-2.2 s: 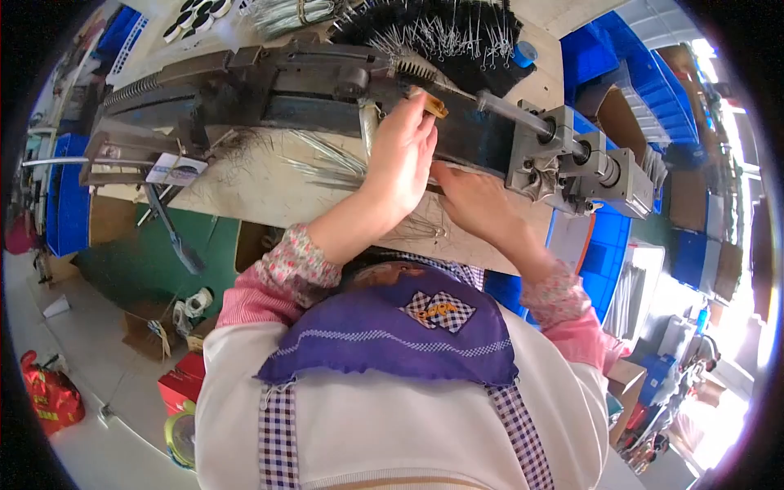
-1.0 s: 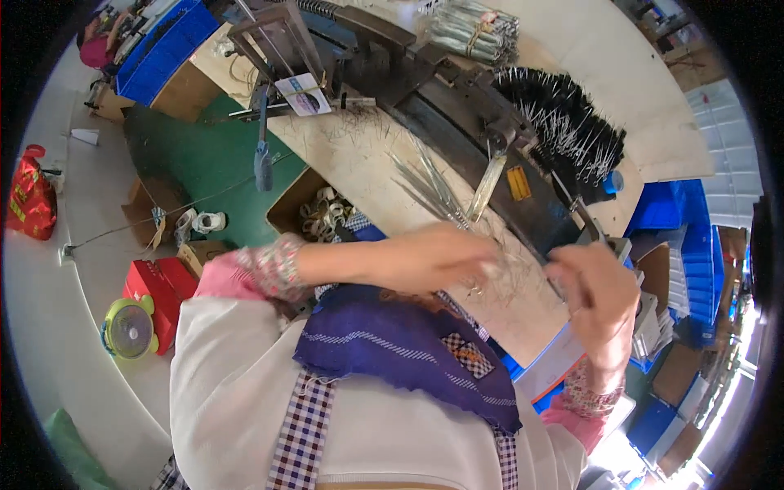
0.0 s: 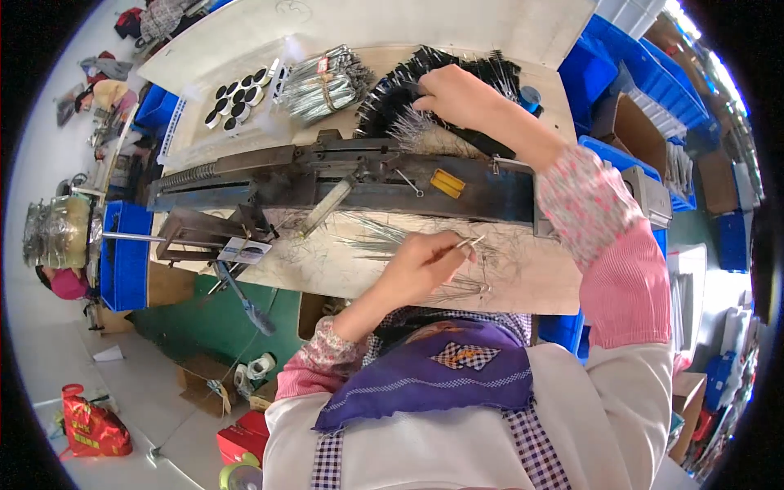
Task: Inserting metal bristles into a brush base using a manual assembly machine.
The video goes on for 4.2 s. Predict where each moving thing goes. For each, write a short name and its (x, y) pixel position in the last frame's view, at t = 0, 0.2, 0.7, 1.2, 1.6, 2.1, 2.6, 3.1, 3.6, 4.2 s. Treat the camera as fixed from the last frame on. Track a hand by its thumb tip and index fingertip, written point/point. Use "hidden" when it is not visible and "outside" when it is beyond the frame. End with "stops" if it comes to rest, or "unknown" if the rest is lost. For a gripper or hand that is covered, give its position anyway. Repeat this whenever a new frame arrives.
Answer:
yellow bristle holder: (447, 184) (447, 184) (447, 184) (447, 184) (447, 184) (442, 183) (438, 182) (446, 156) (456, 125) (434, 152)
silver clamp lever: (327, 205) (327, 205) (334, 200) (344, 193) (387, 211) (395, 210) stops
flat metal blade: (486, 160) (500, 159) (460, 153) (424, 150) (416, 226) hidden hidden hidden hidden (451, 125)
looped wire brush stem: (469, 244) (477, 189) (427, 152) (415, 151) (442, 158) stops
tuft of black bristles: hidden hidden hidden hidden hidden hidden (278, 228) (337, 192) (424, 149) (428, 152)
left hand: (453, 252)/(462, 257) (467, 204)/(468, 211) (389, 157)/(401, 153) (324, 164)/(364, 180) (403, 224)/(392, 213) (340, 252)/(346, 257) (272, 233)/(288, 231) (471, 183)/(474, 208) (425, 157)/(439, 171) (406, 151)/(454, 150)
right hand: (422, 111)/(435, 104) (486, 176)/(493, 156) (438, 155)/(439, 140) (414, 158)/(420, 151) (427, 200)/(429, 192) (407, 147)/(392, 127) (430, 185)/(429, 156) (458, 200)/(466, 185) (472, 127)/(465, 119) (442, 137)/(435, 136)

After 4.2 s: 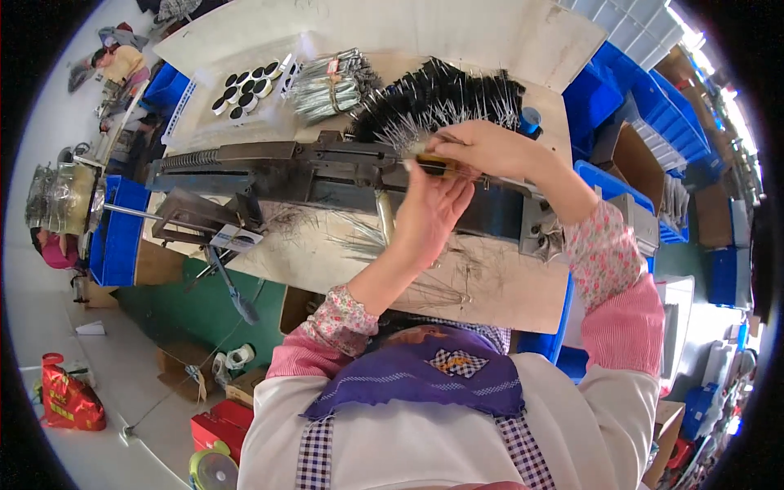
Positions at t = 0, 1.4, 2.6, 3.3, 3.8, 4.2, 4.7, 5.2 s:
yellow bristle holder: (431, 163) (418, 166) (415, 170) (457, 186) (457, 195) stops
silver clamp lever: (385, 213) (385, 213) (385, 213) (385, 213) (385, 213) (385, 213) (407, 212) (317, 200)
blue-handled lever: (239, 299) (239, 299) (239, 299) (239, 299) (204, 300) (224, 306) stops
flat metal blade: (451, 138) (420, 146) (423, 157) (470, 237) (489, 275) hidden hidden hidden
looped wire brush stem: (435, 169) (435, 169) (435, 169) (435, 169) (435, 169) (435, 169) (449, 169) (419, 148)
left hand: (404, 159)/(451, 163) (363, 163)/(419, 158) (361, 167)/(418, 165) (433, 199)/(444, 189) (218, 303)/(181, 296) (395, 286)/(376, 237) (416, 235)/(426, 247) (301, 267)/(315, 269)
right hand: (440, 149)/(434, 147) (440, 145)/(432, 140) (445, 170)/(438, 155) (464, 305)/(465, 296) (472, 281)/(478, 274) (519, 234)/(523, 230) (491, 179)/(481, 169) (447, 165)/(448, 159)

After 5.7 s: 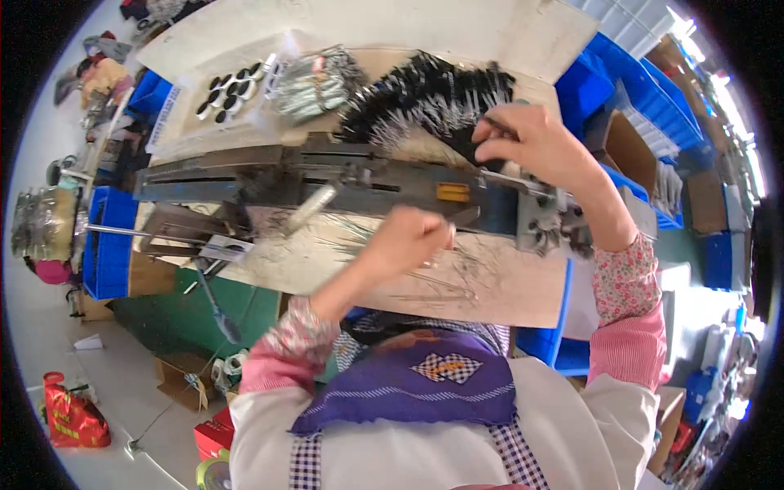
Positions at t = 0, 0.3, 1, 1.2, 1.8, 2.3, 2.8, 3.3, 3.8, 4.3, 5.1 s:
yellow bristle holder: (453, 192) (453, 192) (453, 192) (453, 192) (449, 188) (455, 198) (451, 194) (439, 169) (423, 138) (434, 163) (411, 169)
silver clamp lever: (311, 207) (311, 207) (325, 196) (372, 207) (374, 229) stops
blue-handled lever: (220, 317) (220, 317) (220, 317) (220, 317) (222, 305) (238, 298) stops
flat metal blade: (500, 127) (473, 135) (416, 153) (405, 156) hidden hidden hidden hidden hidden (442, 130) (411, 156)
looped wire brush stem: (461, 218) (440, 170) (396, 156) (383, 164) (426, 170) stops
tuft of black bristles: hidden hidden hidden hidden hidden (278, 219) (350, 195) (451, 171) (419, 152) (413, 156) (409, 165)
left hand: (445, 234)/(441, 244) (422, 179)/(420, 176) (309, 165)/(362, 173) (366, 199)/(389, 200) (215, 306)/(203, 303) (272, 223)/(294, 227) (387, 185)/(401, 203) (449, 169)/(454, 191) (420, 159)/(433, 175) (412, 163)/(443, 176) (359, 167)/(416, 155)
right hand: (472, 151)/(476, 135) (458, 172)/(453, 163) (401, 160)/(401, 155) (400, 166)/(400, 160) (465, 192)/(462, 171) (458, 196)/(467, 190) (455, 194)/(462, 179) (459, 206)/(466, 199) (445, 133)/(432, 124) (434, 150)/(429, 151) (433, 154)/(427, 150)

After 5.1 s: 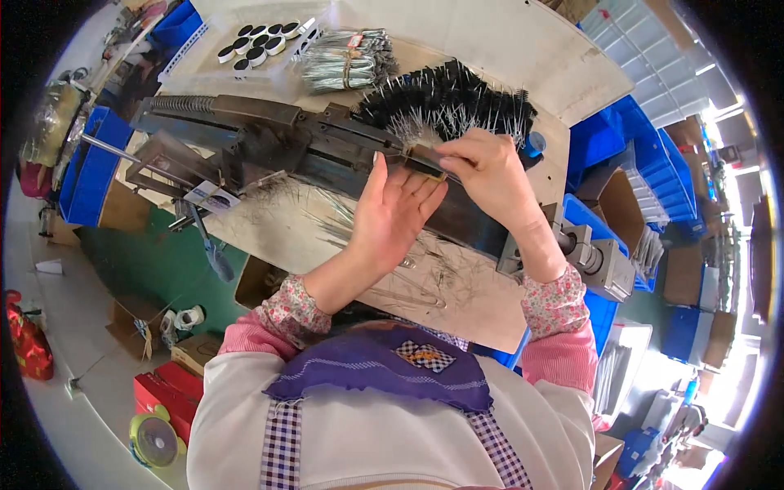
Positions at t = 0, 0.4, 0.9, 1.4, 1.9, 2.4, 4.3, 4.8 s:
yellow bristle holder: (424, 167) (428, 165) (415, 151) (416, 158) (444, 200) (461, 205) stops
blue-handled lever: (213, 252) (213, 252) (213, 252) (213, 252) (213, 252) (190, 242) (201, 260) (201, 260)
flat metal blade: (428, 154) (431, 156) (446, 134) (434, 143) (451, 236) (459, 300) hidden hidden
looped wire brush stem: (440, 172) (440, 172) (440, 172) (440, 172) (440, 172) (440, 172) (404, 119) hidden
looped wire brush stem: hidden hidden hidden hidden hidden hidden (384, 267) (470, 188)
left hand: (376, 150)/(432, 155) (378, 143)/(436, 153) (366, 148)/(414, 157) (379, 146)/(431, 154) (443, 196)/(447, 189) (220, 252)/(182, 231) (380, 281)/(386, 287) (444, 196)/(434, 192)
right hand: (451, 159)/(445, 153) (456, 165)/(453, 154) (471, 146)/(470, 125) (446, 184)/(443, 164) (439, 312)/(447, 292) (445, 308)/(454, 303) (412, 123)/(415, 118) (484, 188)/(488, 184)

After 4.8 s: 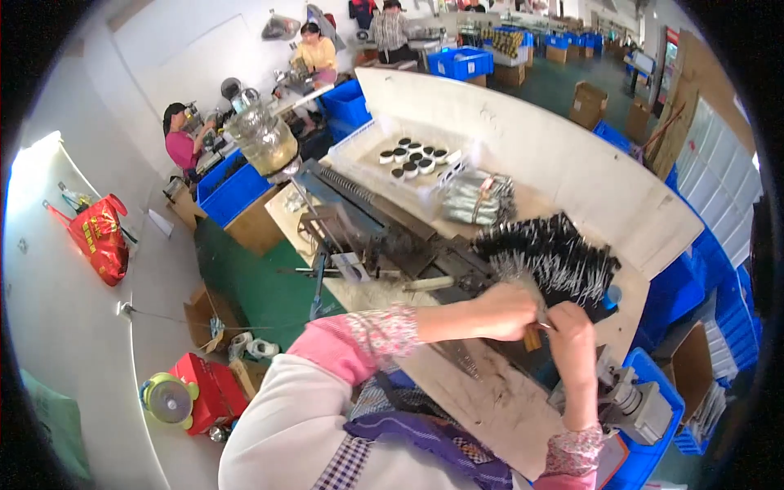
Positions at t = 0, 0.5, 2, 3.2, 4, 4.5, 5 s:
yellow bristle holder: (532, 339) hidden (532, 345) (523, 303) (510, 299) (507, 292) (510, 299)
flat metal blade: hidden (517, 296) hidden (543, 279) (514, 290) (498, 297) (516, 292)
looped wire brush stem: (541, 325) (507, 286) (505, 298) stops
tuft of black bristles: hidden hidden (423, 294) (514, 294) stops
left hand: (520, 327)/(514, 322) (475, 333)/(483, 338) (423, 300)/(428, 316) (512, 298)/(528, 319) (479, 282)/(517, 296) stops
right hand: (551, 325)/(554, 321) (515, 301)/(514, 289) (534, 345)/(544, 339) (530, 293)/(526, 291) (528, 297)/(529, 293) (524, 305)/(522, 299) (530, 297)/(532, 292)

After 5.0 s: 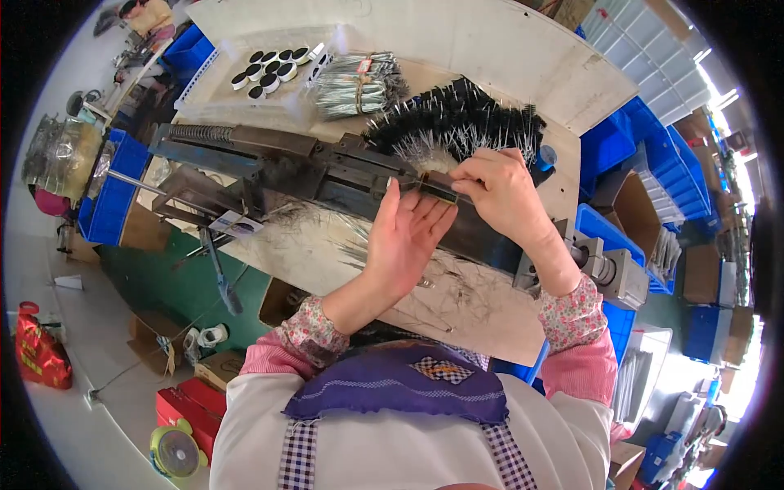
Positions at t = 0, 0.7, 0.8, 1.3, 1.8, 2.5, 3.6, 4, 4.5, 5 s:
yellow bristle holder: (437, 190) (434, 190) (438, 188) (430, 177) (464, 217) (454, 231) stops
blue-handled lever: (225, 288) (225, 288) (225, 288) (225, 288) (225, 288) (202, 285) (232, 282) stops
flat metal blade: (441, 179) (435, 183) (434, 179) hidden hidden (494, 310) (474, 201) (499, 189) (534, 172) (551, 208)
looped wire brush stem: (441, 203) (441, 203) (441, 203) (441, 203) (441, 203) (441, 203) (442, 198) (442, 136) hidden hidden
looped wire brush stem: hidden hidden hidden hidden hidden hidden hidden hidden (497, 226) (468, 232)
left hand: (391, 176)/(440, 178) (392, 174)/(442, 178) (390, 173)/(442, 177) (391, 169)/(437, 183) (464, 223)/(468, 228) (214, 283)/(178, 277) (394, 204)/(401, 218) (422, 287)/(430, 293) (475, 234)/(471, 233) (454, 235)/(442, 235)
right hand: (460, 180)/(461, 174) (458, 184)/(457, 183) (459, 184)/(458, 178) (456, 211)/(454, 195) (448, 326)/(456, 314) (472, 306)/(479, 302) (494, 205)/(482, 194) (464, 150)/(469, 151) (514, 180)/(519, 177) (511, 208)/(523, 199)

